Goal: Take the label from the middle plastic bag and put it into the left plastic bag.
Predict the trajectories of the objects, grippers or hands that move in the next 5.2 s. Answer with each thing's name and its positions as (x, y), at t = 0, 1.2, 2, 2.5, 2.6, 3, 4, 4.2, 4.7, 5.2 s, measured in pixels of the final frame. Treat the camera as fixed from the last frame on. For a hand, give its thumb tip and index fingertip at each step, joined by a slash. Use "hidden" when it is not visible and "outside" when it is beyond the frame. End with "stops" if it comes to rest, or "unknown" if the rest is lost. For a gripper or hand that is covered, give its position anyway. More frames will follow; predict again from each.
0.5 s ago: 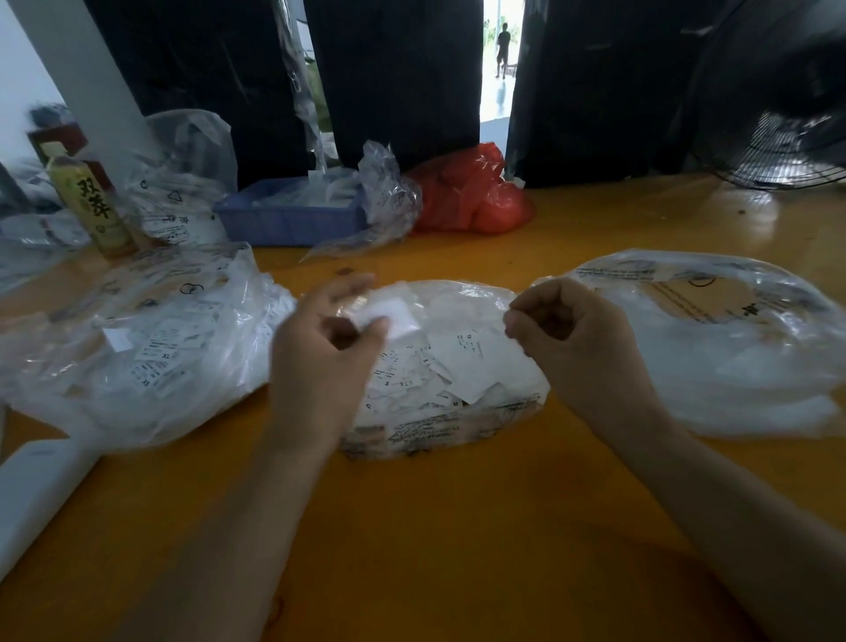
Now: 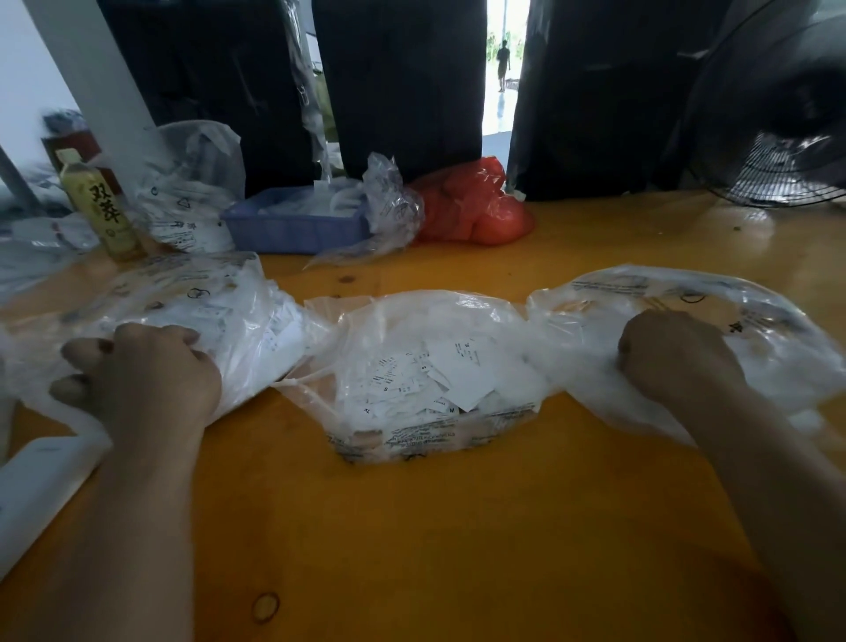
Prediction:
white printed label: hidden hidden hidden hidden hidden hidden (493, 343) (502, 339) (512, 327) (483, 337)
small clear plastic pouch: hidden (470, 351) (464, 367) (460, 364) (454, 365) (418, 346) (441, 357) (444, 355) (451, 360) (453, 362)
left hand: (180, 352)/(186, 341) (458, 331)/(462, 321) (468, 370)/(459, 364) (459, 364)/(460, 355) (448, 354)/(448, 350) (413, 327)/(407, 331) (424, 345)/(425, 335) (425, 345)/(434, 339) (437, 356)/(442, 342) (441, 358)/(446, 343)
right hand: (639, 352)/(637, 357) (482, 353)/(485, 342) (473, 343)/(460, 342) (467, 348)/(468, 362) (464, 350)/(469, 363) (461, 374)/(460, 352) (489, 333)/(480, 337) (496, 331)/(492, 321) (496, 323)/(506, 332) (495, 331)/(482, 328)

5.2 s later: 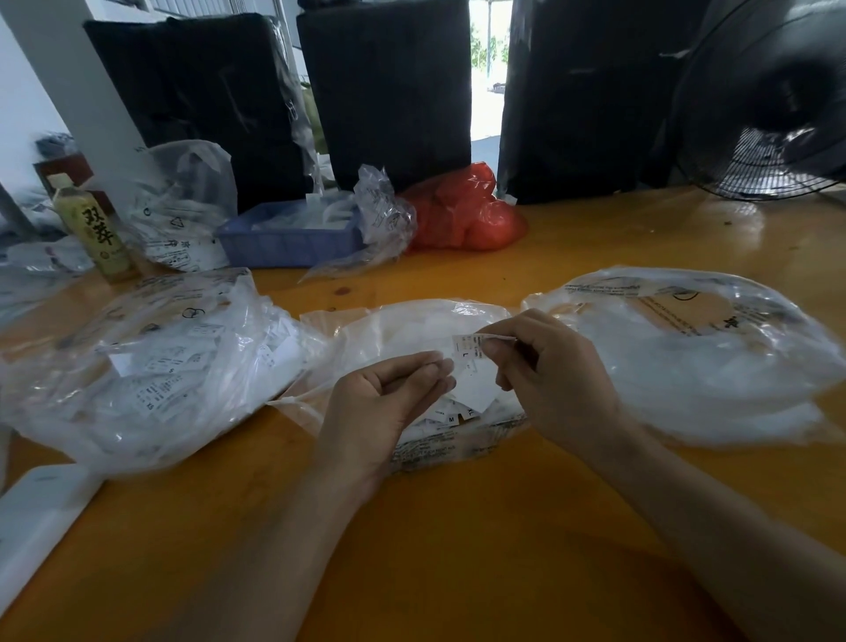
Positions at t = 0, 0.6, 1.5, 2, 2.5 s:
white printed label: (478, 345) (462, 378) (447, 361) (391, 342) hidden
small clear plastic pouch: (449, 372) (457, 381) (447, 361) (391, 342) hidden
left hand: (437, 369)/(442, 353) (447, 371)/(450, 361) (446, 371)/(437, 346) (401, 352)/(406, 310) (169, 374)/(161, 375)
right hand: (490, 339)/(477, 337) (479, 365)/(451, 346) (476, 354)/(476, 341) (482, 349)/(482, 353) (484, 347)/(484, 353)

